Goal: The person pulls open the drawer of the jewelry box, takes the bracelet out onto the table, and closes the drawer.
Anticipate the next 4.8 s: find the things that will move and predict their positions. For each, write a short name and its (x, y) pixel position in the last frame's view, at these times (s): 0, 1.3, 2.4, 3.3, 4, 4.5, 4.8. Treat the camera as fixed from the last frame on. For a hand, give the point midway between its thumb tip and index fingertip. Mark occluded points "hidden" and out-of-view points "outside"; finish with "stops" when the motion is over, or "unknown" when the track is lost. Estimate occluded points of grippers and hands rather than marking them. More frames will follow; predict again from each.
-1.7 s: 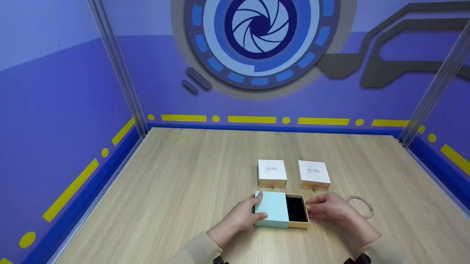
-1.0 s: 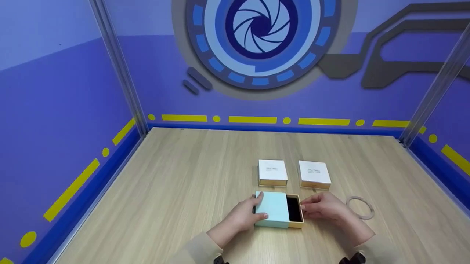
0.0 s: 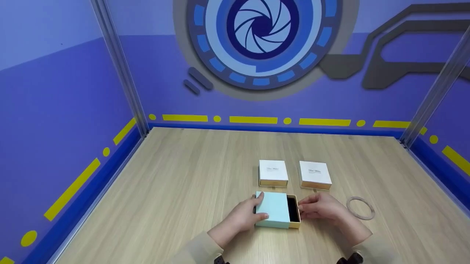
right hand: (298, 210) (294, 210) (291, 210) (290, 209) (288, 208) (292, 199) (290, 194)

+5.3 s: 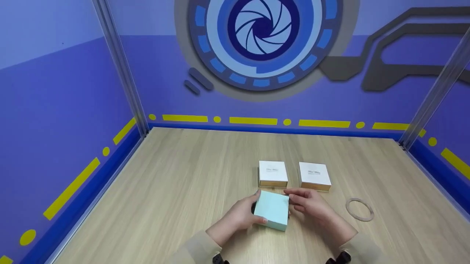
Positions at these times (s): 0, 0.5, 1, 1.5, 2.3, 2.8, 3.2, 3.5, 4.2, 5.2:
light blue jewelry box: (272, 210) (274, 208) (271, 208) (268, 208) (265, 206) (252, 202) (237, 195) (232, 187) (228, 173) (227, 174)
left hand: (266, 206) (258, 201) (258, 200) (260, 199) (256, 199) (244, 196) (230, 189) (225, 182) (221, 170) (219, 163)
right hand: (289, 196) (290, 201) (287, 207) (284, 206) (280, 205) (266, 200) (252, 193) (247, 185) (242, 173) (248, 167)

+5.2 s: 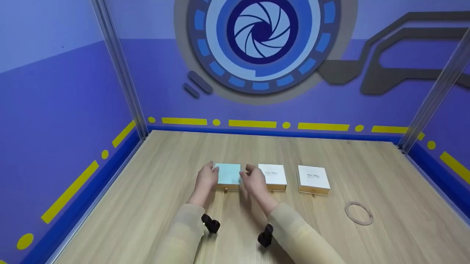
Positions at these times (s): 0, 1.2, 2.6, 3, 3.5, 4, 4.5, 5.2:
white jewelry box: (273, 177) (271, 177) (270, 185) (270, 192) (272, 202) (273, 209) stops
left hand: (217, 166) (261, 169) (261, 179) (260, 186) unknown
right hand: (247, 171) (285, 167) (283, 182) (284, 188) (285, 198) (287, 204) (285, 202) (286, 208)

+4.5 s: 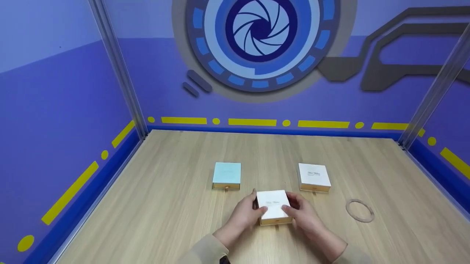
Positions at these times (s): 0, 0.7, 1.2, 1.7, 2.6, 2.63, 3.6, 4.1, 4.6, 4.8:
left hand: (263, 200) (267, 205) (270, 207) (267, 204) unknown
right hand: (286, 201) (287, 207) (289, 209) (291, 204) (290, 201) (290, 201) (289, 201) (293, 200) (293, 206) (293, 207)

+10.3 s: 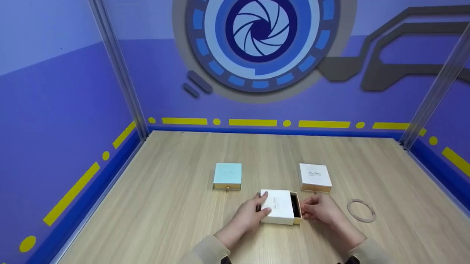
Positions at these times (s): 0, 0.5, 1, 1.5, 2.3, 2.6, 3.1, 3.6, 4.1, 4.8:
right hand: (302, 210) (305, 210) (309, 211) (312, 211) (317, 212) (318, 212) (319, 212) (320, 213) stops

